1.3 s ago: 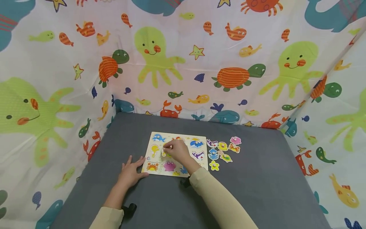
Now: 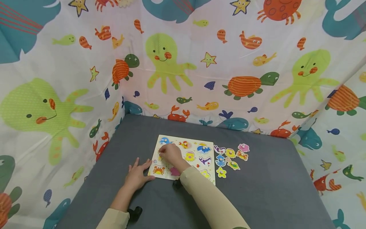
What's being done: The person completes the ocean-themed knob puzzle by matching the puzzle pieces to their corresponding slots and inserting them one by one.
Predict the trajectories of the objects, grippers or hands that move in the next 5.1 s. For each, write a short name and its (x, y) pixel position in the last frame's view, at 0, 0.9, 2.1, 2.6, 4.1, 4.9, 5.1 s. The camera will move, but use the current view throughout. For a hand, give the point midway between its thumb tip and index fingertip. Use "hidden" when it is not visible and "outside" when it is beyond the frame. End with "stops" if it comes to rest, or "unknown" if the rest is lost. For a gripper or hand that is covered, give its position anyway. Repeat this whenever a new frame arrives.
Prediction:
green turtle puzzle piece: (233, 165) (233, 165) hidden (235, 159) (214, 153) (188, 153) (183, 154)
right hand: (161, 153) (173, 148) (229, 153) (235, 159) (217, 152) (191, 152) (185, 153)

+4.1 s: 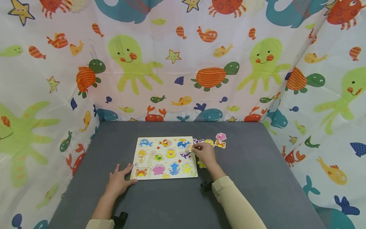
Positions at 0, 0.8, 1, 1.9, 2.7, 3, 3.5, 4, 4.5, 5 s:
green turtle puzzle piece: (190, 149) (164, 152) (159, 153) (154, 155) (157, 156) stops
right hand: (193, 148) (168, 150) (162, 152) (157, 155) (160, 151) (168, 147) (183, 145) (199, 140) (209, 140) (210, 142)

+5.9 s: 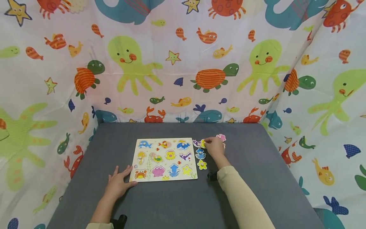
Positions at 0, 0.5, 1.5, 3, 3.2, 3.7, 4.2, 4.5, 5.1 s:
round yellow fish puzzle piece: (204, 143) (193, 145) (170, 155) stops
right hand: (205, 141) (195, 143) (172, 152) (171, 153) (171, 153) (170, 153) (174, 149) (181, 146) (198, 141)

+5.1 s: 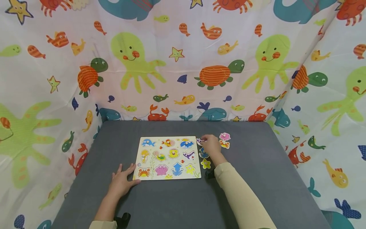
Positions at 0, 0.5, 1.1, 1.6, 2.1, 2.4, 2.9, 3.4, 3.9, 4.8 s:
purple shark puzzle piece: (201, 141) (200, 142) (199, 140) (190, 147) (188, 154) stops
right hand: (202, 140) (202, 142) (201, 140) (194, 146) (190, 153) (190, 155) (190, 154) (190, 155) (190, 155) (201, 148)

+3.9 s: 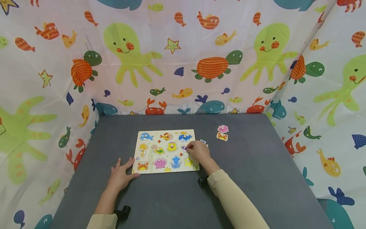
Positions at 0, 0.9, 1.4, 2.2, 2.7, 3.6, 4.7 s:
orange crab puzzle piece: (222, 136) (222, 136) (222, 136) (221, 136) (218, 137) (203, 145) (179, 152)
right hand: (188, 149) (199, 142) (216, 135) (223, 135) (219, 135) (204, 144) (180, 151)

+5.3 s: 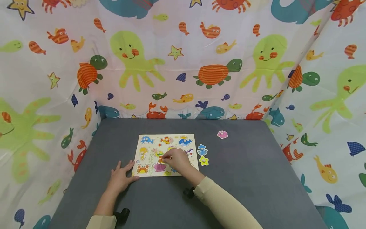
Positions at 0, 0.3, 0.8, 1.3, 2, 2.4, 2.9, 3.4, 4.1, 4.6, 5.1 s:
orange crab puzzle piece: (162, 160) (155, 162) (143, 168) stops
right hand: (164, 159) (157, 162) (147, 166) (142, 166) (145, 163) (155, 160) (170, 155) (185, 149) (202, 142) (216, 136) (224, 134)

